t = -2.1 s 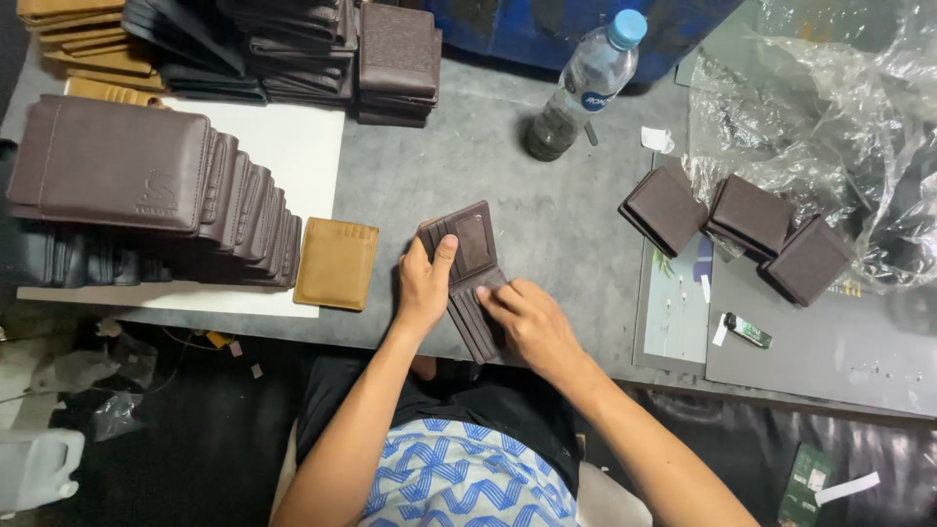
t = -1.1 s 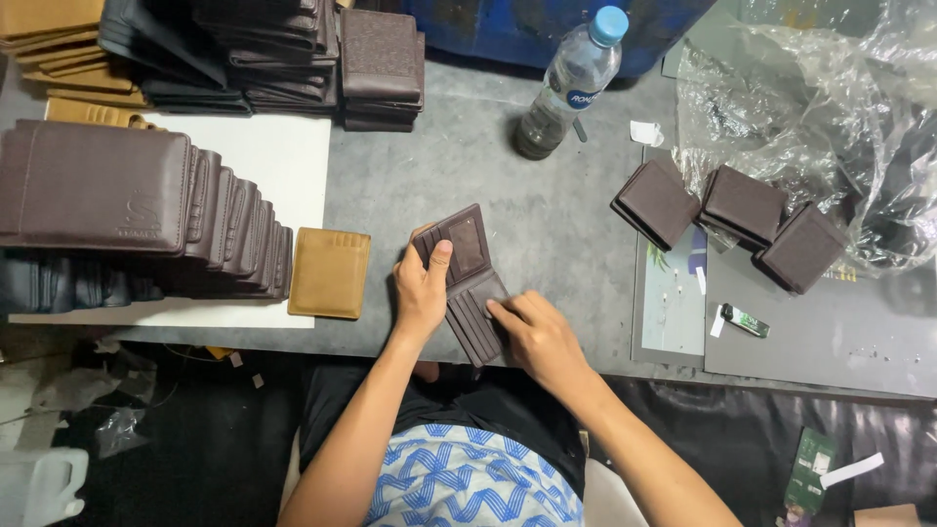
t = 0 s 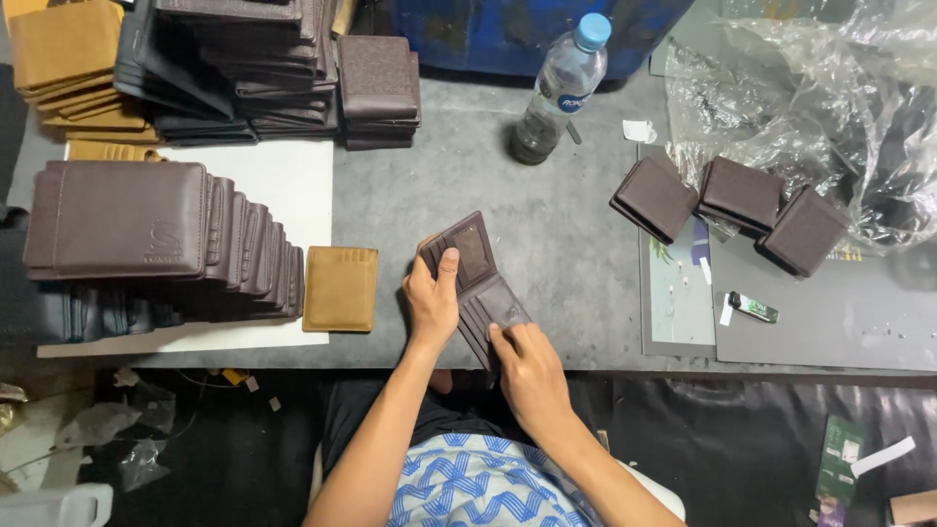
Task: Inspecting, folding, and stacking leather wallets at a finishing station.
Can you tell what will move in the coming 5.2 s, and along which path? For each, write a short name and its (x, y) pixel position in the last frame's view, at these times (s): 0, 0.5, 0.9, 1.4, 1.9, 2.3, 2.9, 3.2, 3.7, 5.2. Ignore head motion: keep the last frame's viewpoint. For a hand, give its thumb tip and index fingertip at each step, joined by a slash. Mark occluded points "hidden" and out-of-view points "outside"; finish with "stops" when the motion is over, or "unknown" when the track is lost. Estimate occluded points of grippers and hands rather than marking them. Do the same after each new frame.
dark brown leather bifold wallet: (473, 288) (477, 286) (478, 286) (479, 290) (477, 286) (493, 289) (487, 294) (487, 294) (486, 294) (495, 296)
small grey-beige rubbing pad: hidden hidden hidden hidden (485, 355) (519, 321) (539, 328) (505, 312) hidden (577, 295)
left hand: (449, 252)/(447, 242) (448, 250)/(447, 259) (443, 253)/(444, 254) (447, 256)/(449, 254) (439, 253)/(436, 269) (458, 295)/(423, 250) (452, 304)/(455, 324) (455, 304)/(453, 318) (451, 308)/(413, 254) (436, 316)/(436, 289)
right hand: (509, 345)/(493, 325) (500, 354)/(487, 340) (506, 372)/(485, 364) (506, 362)/(493, 343) (494, 365)/(493, 347) (532, 335)/(526, 317) (550, 338)/(542, 323) (517, 318)/(509, 305) (520, 314)/(513, 297) (584, 308)/(580, 293)

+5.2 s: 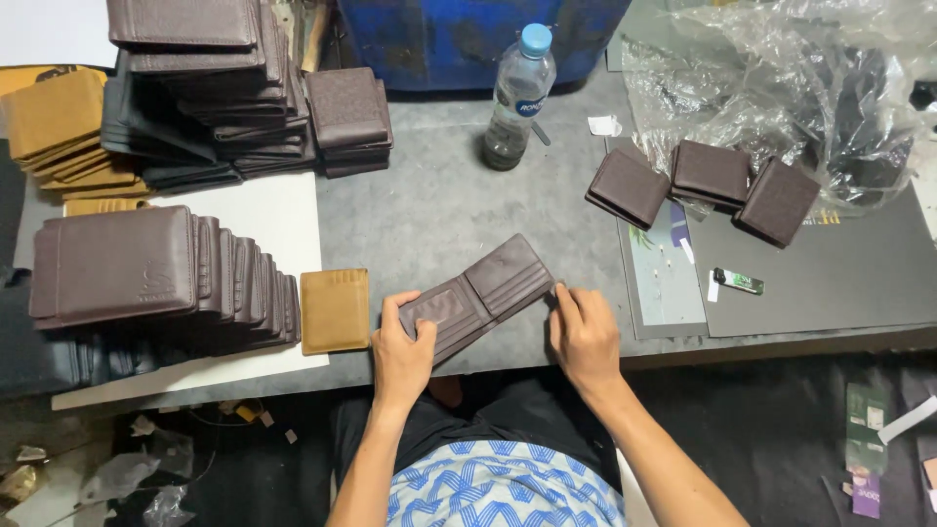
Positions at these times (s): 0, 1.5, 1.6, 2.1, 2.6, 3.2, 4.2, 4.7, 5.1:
dark brown leather bifold wallet: (476, 300) (477, 302) (465, 313) (458, 313) (491, 289) (485, 303) (486, 295) stops
small grey-beige rubbing pad: (556, 290) hidden hidden (467, 369) (531, 284) (506, 293) (486, 312) (468, 339) (454, 362)
left hand: (421, 325)/(419, 300) (434, 329)/(417, 315) (435, 329)/(419, 315) (425, 337)/(415, 317) (460, 294)/(468, 264) (469, 286)/(483, 266) (480, 262)/(469, 258) stops
right hand: (565, 302)/(559, 287) (462, 375)/(451, 365) (491, 343)/(484, 337) (480, 372)/(466, 366) (544, 292)/(534, 280) (519, 299)/(505, 288) (501, 326)/(484, 315) (476, 367)/(464, 350) (466, 375)/(451, 360)

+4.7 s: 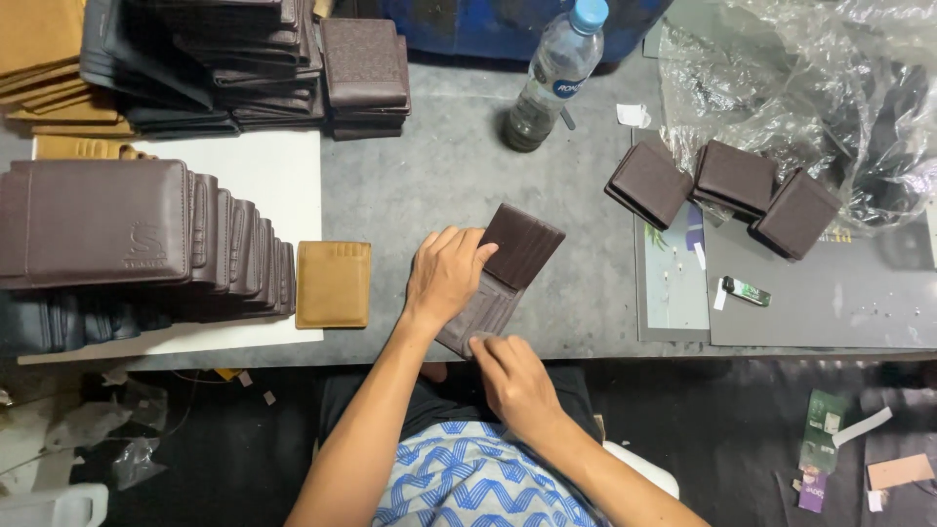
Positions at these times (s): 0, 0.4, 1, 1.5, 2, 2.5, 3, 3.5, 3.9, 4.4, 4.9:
dark brown leather bifold wallet: (499, 281) (500, 282) (496, 285) (498, 285) (497, 283) (483, 244) (497, 256) (495, 252) stops
small grey-beige rubbing pad: (477, 328) (460, 350) (500, 297) (488, 327) (473, 362) (513, 329) (545, 279) hidden hidden hidden hidden
left hand: (493, 245)/(480, 247) (495, 250)/(482, 247) (493, 252)/(481, 249) (494, 251)/(479, 250) (494, 251)/(479, 250) (453, 230)/(441, 230) (476, 263)/(460, 262) (476, 258)/(459, 270) stops
right hand: (485, 359)/(474, 340) (472, 364)/(457, 348) (518, 311)/(504, 294) (502, 340)/(484, 328) (486, 376)/(469, 363) (529, 344)/(516, 326) (557, 297)/(550, 277) (532, 295)/(526, 278) (498, 284)/(485, 269) (496, 290)/(482, 281) (487, 291)/(479, 280)

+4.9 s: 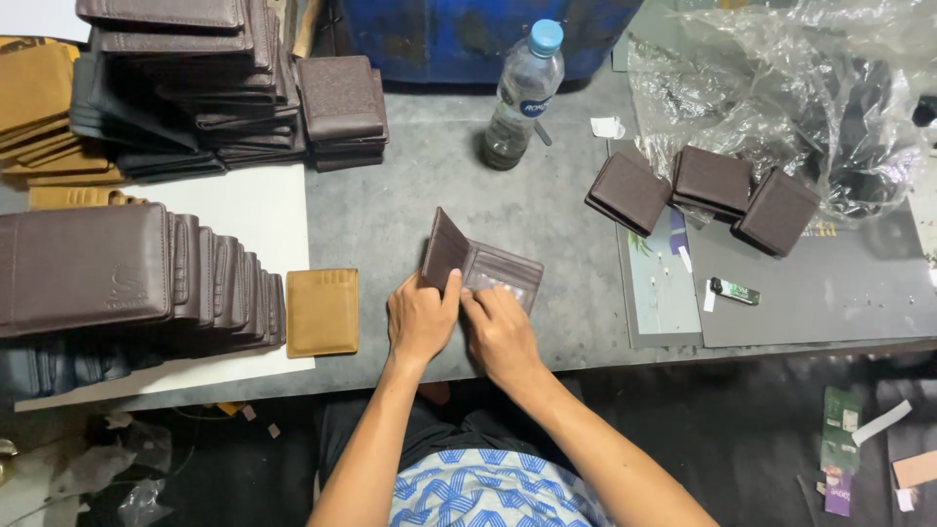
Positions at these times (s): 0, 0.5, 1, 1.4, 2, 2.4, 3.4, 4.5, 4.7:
dark brown leather bifold wallet: (474, 263) (477, 270) (476, 270) (518, 290) (504, 292) (505, 300) (463, 309) (434, 317) (421, 311)
small grey-beige rubbing pad: hidden (531, 285) (516, 280) (584, 319) (543, 306) (498, 318) (511, 332) (445, 399) (503, 357)
left hand: (456, 271)/(443, 286) (456, 273)/(444, 290) (457, 272)/(442, 287) (486, 328)/(494, 291) (504, 300)/(483, 274) (480, 296)/(475, 287) (429, 302)/(431, 264) (381, 294)/(415, 271) (366, 286)/(403, 261)
right hand: (473, 307)/(463, 296) (542, 294)/(535, 285) (528, 291)/(522, 281) (594, 327)/(591, 316) (552, 308)/(547, 297) (501, 332)/(495, 323) (506, 339)/(498, 312) (463, 399)/(435, 382) (516, 360)/(498, 352)

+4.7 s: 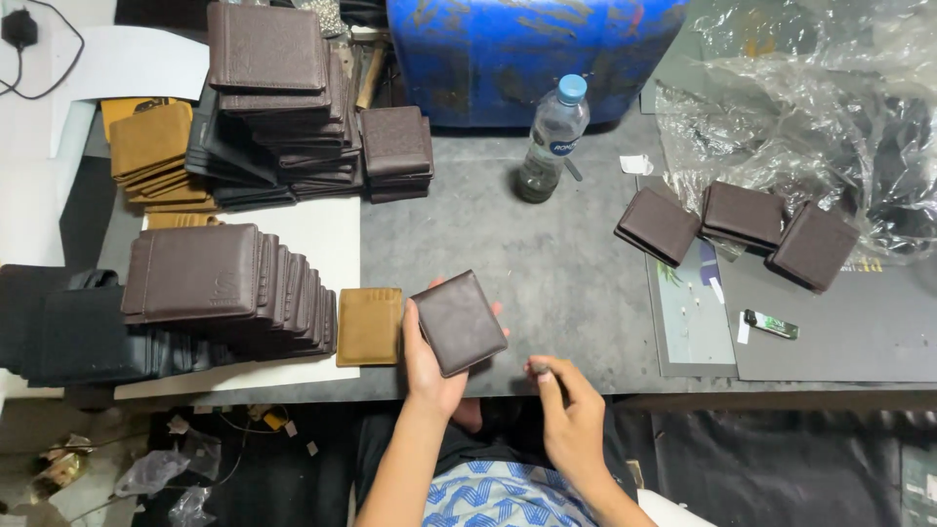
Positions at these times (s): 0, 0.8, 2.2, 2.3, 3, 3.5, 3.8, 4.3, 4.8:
dark brown leather bifold wallet: (458, 322) (485, 314) (486, 297) (481, 301) (473, 212) (394, 129) stops
left hand: (411, 297)/(444, 278) (444, 310)/(462, 302) (469, 313)/(452, 300) (460, 311)/(448, 298) (460, 308)/(465, 297) (468, 317)/(476, 311) stops
right hand: (545, 372)/(529, 364) (526, 348)/(519, 322) (498, 331)/(492, 312) (499, 322)/(494, 327) (474, 250)/(458, 265) (392, 140)/(400, 178) (412, 145)/(413, 176) (403, 140)/(429, 176) (501, 278)/(501, 301)

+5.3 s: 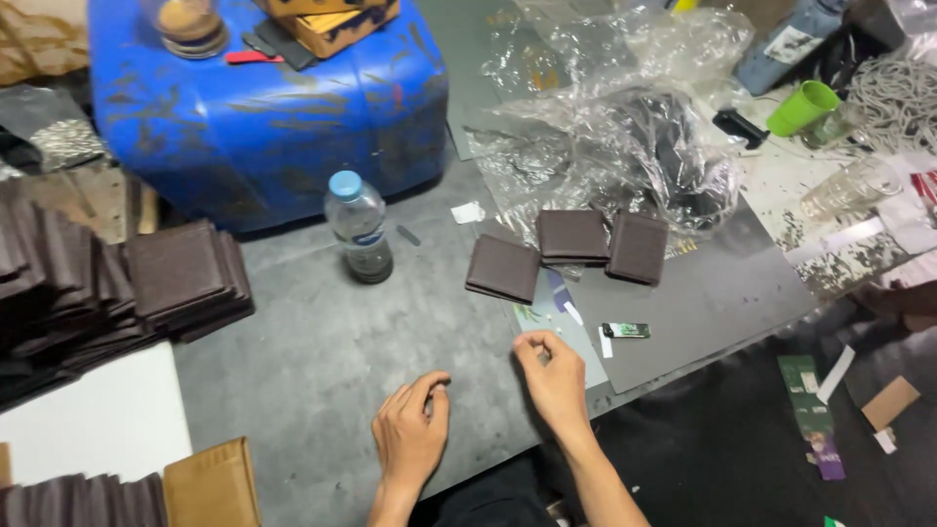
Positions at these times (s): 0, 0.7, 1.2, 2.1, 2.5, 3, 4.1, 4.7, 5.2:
dark brown leather bifold wallet: (504, 269) (508, 291) (381, 414) (369, 411) (373, 429) (382, 411) (354, 437) (370, 434) (323, 448)
small grey-beige rubbing pad: hidden hidden (461, 391) (405, 426) (376, 443) (341, 449) (411, 427) (403, 426) (424, 410)
left hand: (437, 390)/(447, 379) (436, 386)/(439, 372) (308, 421)/(357, 374) (308, 463)/(332, 418) (340, 453)/(354, 418) (337, 462)/(345, 415) (299, 444)/(333, 437) (341, 431)/(330, 391) (275, 457)/(306, 396)
right hand: (520, 344)/(513, 348) (515, 302)/(523, 301) (436, 383)/(444, 377) outside/(320, 473) (381, 455)/(384, 405) (350, 463)/(331, 414) (410, 447)/(406, 466) (401, 446)/(383, 415) (424, 427)/(417, 381)

